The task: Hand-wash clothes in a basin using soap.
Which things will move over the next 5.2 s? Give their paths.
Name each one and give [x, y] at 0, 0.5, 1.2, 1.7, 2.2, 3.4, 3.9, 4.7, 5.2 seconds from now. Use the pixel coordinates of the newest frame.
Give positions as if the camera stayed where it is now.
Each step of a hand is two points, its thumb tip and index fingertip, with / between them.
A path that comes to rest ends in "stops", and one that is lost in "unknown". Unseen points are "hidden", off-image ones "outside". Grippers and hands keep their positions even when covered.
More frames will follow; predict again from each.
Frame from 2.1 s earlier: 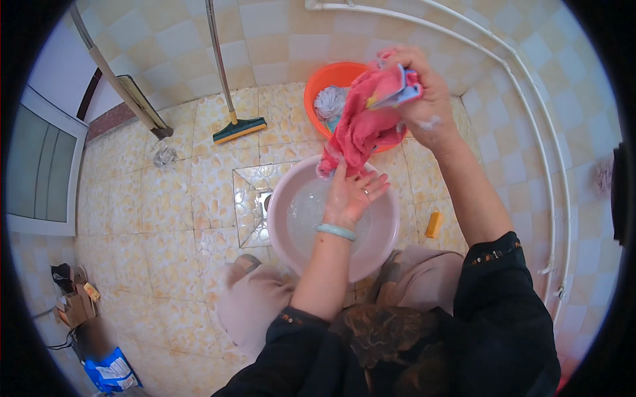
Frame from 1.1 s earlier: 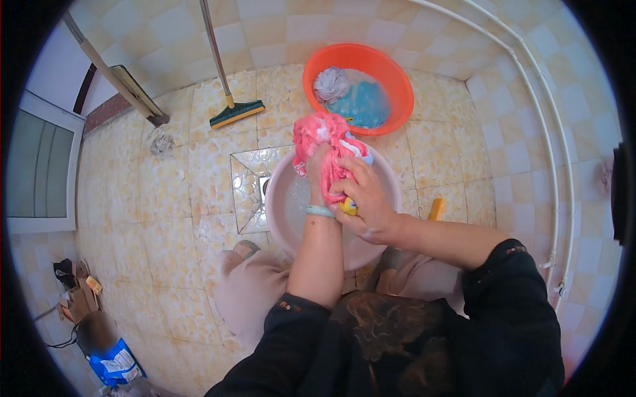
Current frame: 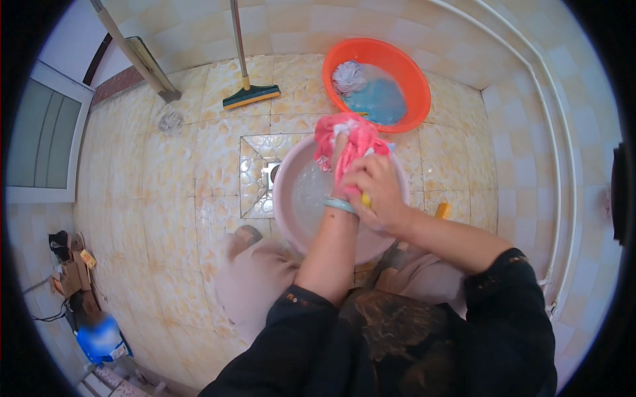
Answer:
pink garment: [350, 144] [361, 144] [393, 157] [414, 108] [364, 134] [351, 162] [336, 145] [281, 189] [299, 198]
left hand: [341, 132]/[355, 124] [354, 132]/[373, 130] [368, 136]/[389, 128] [356, 137]/[392, 137] [354, 137]/[361, 132] [332, 148]/[351, 140] [320, 127]/[336, 112] [302, 185]/[298, 172] [319, 199]/[315, 179]
right hand: [354, 191]/[348, 180] [356, 194]/[347, 184] [412, 113]/[394, 110] [407, 124]/[407, 107] [366, 129]/[368, 109] [360, 141]/[352, 132] [382, 173]/[382, 160] [391, 193]/[392, 186] [404, 191]/[408, 185]

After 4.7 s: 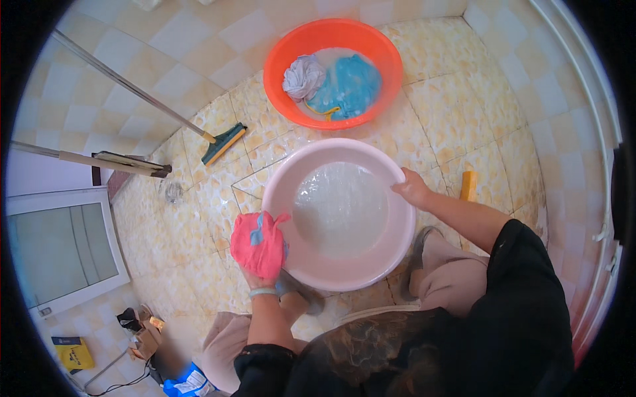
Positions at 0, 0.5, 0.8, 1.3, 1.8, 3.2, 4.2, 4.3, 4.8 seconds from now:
pink garment: [259, 243] [280, 244] [276, 215] [294, 71] [254, 111] [334, 133] [448, 114] stops
pale pink basin: [339, 214] [345, 211] [364, 181] [408, 54] [393, 10] [461, 98] [459, 105] stops
left hand: [278, 230]/[272, 217] [300, 237]/[287, 220] [304, 217]/[283, 189] [257, 70]/[279, 52] [213, 111]/[234, 91] [316, 113]/[341, 106] [311, 124]/[299, 125] [287, 123]/[280, 126] [308, 130]/[301, 124]
right hand: [392, 186]/[392, 176] [403, 181]/[407, 171] [438, 150]/[436, 133] [480, 4]/outside outside [502, 138]/[505, 139] [460, 112]/[455, 100] [416, 114]/[408, 105] [381, 128]/[376, 123]

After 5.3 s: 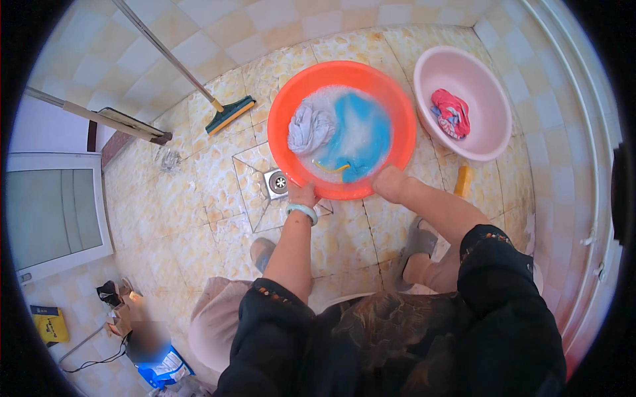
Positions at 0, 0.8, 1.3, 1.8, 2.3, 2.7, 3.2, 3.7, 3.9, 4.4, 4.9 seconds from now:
orange basin: [342, 130] [341, 174] stops
blue and yellow garment: [356, 136] [353, 188] [331, 198] [352, 185] [348, 188] [328, 205] [342, 190] [359, 179] [357, 170] [349, 172] [357, 175]
left hand: [313, 182]/[295, 170] [341, 200]/[336, 202] [327, 181]/[345, 182] [338, 187]/[339, 175] [333, 191]/[330, 192] [310, 176]/[333, 175] [330, 176]/[338, 172] [338, 169]/[355, 168] [325, 169]/[358, 167] [342, 162]/[350, 156] [353, 174]/[350, 165]
right hand: [382, 187]/[381, 184] [367, 200]/[371, 186] [315, 238]/[322, 231] [363, 162]/[372, 162] [373, 194]/[376, 178] [326, 237]/[323, 227] [336, 170]/[344, 169] [362, 144]/[364, 141] [350, 152]/[358, 140] [337, 165]/[348, 156] [362, 153]/[359, 155]

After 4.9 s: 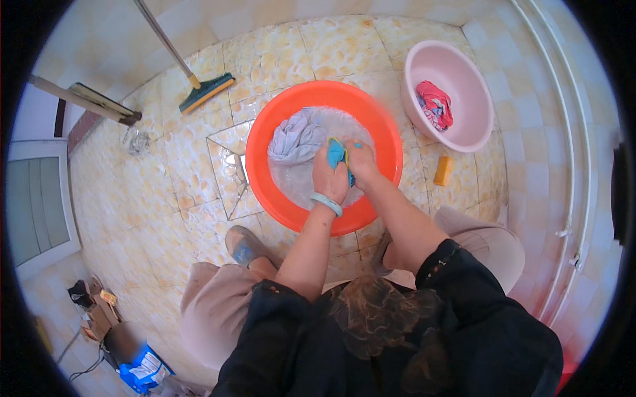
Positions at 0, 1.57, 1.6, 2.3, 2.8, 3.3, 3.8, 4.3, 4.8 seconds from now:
blue and yellow garment: [340, 159] [293, 179] [293, 177] [300, 169] [328, 120] [372, 118] [342, 111] [305, 69] [276, 135]
left hand: [339, 157]/[335, 148] [312, 123]/[324, 112] [316, 112]/[327, 102] [312, 114]/[321, 88] [195, 148]/[207, 99] [283, 113]/[292, 90] [271, 94]/[269, 73] [208, 55]/[217, 53] [340, 102]/[350, 100]
right hand: [347, 137]/[342, 138] [337, 271]/[320, 258] [340, 270]/[325, 256] [365, 142]/[352, 131] [477, 47]/[467, 29] [454, 63]/[437, 47] [431, 93]/[431, 77] [429, 131]/[435, 104] [475, 132]/[460, 123]

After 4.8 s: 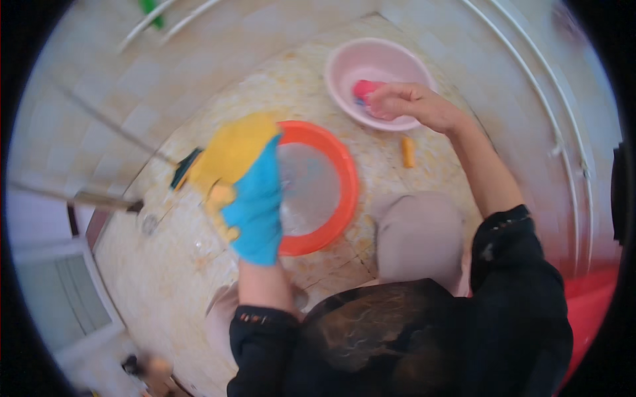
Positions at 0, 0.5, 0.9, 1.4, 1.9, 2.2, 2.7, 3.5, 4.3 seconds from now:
blue and yellow garment: [241, 184] [251, 195] [269, 199] [294, 187] [282, 160] [269, 171] [268, 177] [259, 170] [282, 178]
yellow soap bar: [407, 152] [412, 151] [416, 168] [320, 125] [243, 108] [249, 173] [241, 139] [258, 221] [233, 130]
left hand: [278, 139]/[290, 133] [326, 139]/[334, 138] [307, 144]/[315, 141] [237, 136]/[248, 127] [222, 148]/[234, 133] [216, 157]/[227, 141] [228, 168]/[238, 154] [236, 152]/[247, 138] [250, 148]/[262, 135]
right hand: [385, 108]/[375, 107] [408, 152]/[420, 147] [416, 163]/[412, 164] [313, 124]/[306, 113] [245, 119]/[248, 75] [264, 182]/[240, 140] [255, 158]/[242, 107] [281, 244]/[245, 229] [230, 140]/[227, 111]

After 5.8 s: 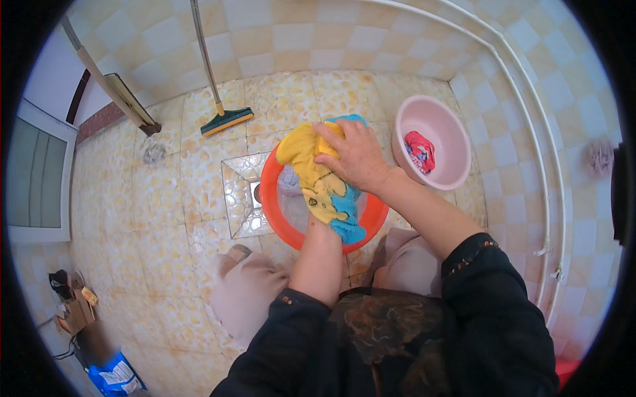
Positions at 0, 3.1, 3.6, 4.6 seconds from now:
blue and yellow garment: [322, 179] hidden [348, 185] [351, 184]
right hand: [320, 161]/[318, 126] [317, 160]/[312, 136] [321, 143]/[321, 130] [331, 141]/[334, 117]

